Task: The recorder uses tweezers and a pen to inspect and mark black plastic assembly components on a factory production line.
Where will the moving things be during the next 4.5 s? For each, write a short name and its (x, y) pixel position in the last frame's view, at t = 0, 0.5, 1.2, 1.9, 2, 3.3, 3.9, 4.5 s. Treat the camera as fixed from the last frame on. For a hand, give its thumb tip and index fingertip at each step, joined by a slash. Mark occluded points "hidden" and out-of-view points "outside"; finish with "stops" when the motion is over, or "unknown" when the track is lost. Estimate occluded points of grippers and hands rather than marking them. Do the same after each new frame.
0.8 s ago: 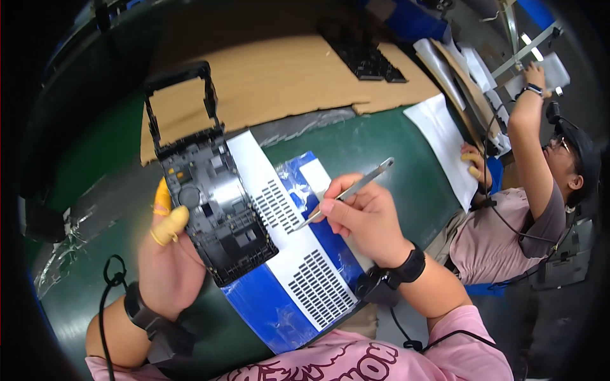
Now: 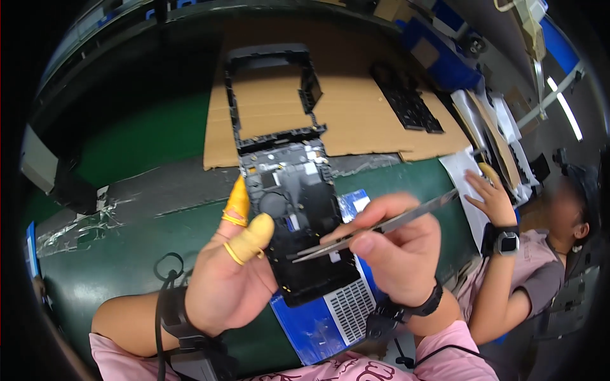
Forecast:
black plastic device housing: (291, 184) (294, 190) (293, 189) (247, 143) (246, 142) (294, 192) stops
metal tweezers: (376, 230) (372, 235) (367, 241) (387, 220) (386, 220) (370, 197) (368, 209) (363, 208)
left hand: (268, 211)/(277, 170) (273, 213)/(284, 177) (299, 246)/(287, 176) (246, 210)/(222, 130) (242, 207)/(220, 130) (264, 215)/(267, 173) (270, 220)/(275, 176) (270, 219)/(272, 178)

